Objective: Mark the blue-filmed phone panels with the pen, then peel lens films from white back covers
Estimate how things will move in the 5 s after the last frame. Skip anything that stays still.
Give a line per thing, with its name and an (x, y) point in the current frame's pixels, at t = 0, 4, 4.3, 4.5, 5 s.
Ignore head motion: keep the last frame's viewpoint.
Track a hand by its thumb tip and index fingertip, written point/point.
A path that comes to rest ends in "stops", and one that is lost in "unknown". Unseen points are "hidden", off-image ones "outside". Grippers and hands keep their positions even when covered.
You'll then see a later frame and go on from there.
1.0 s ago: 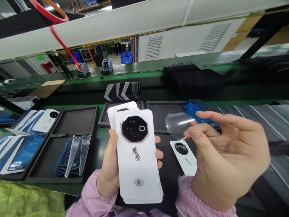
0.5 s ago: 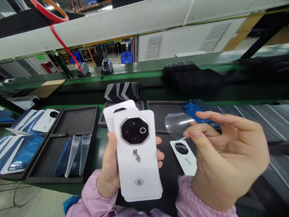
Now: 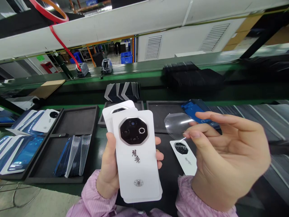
stack of white phone back covers: (136, 154) (138, 158) (139, 160) (142, 162) (147, 154)
clear lens protective film: (179, 125) hidden hidden hidden (169, 136)
left hand: (108, 131)/(147, 130) (112, 130)/(156, 140) (113, 133)/(157, 141) (116, 137)/(162, 146) (132, 132)/(161, 138)

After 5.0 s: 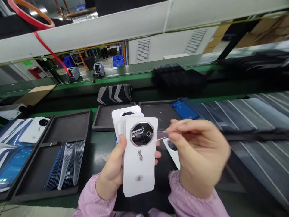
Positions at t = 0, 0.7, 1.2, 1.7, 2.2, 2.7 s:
stack of white phone back covers: (138, 154) (142, 146) (136, 143) (137, 144) (144, 148) (142, 147)
clear lens protective film: (158, 135) (151, 130) (142, 128) (164, 128) (151, 129) (149, 127)
left hand: (123, 134)/(151, 138) (137, 123)/(157, 134) (139, 126)/(150, 130) (141, 123)/(157, 134) (139, 123)/(159, 136) (135, 123)/(157, 138)
right hand: (166, 130)/(174, 131) (150, 127)/(150, 128) (136, 128)/(136, 127) (175, 121)/(170, 115) (152, 128)/(152, 126) (152, 119)/(151, 110)

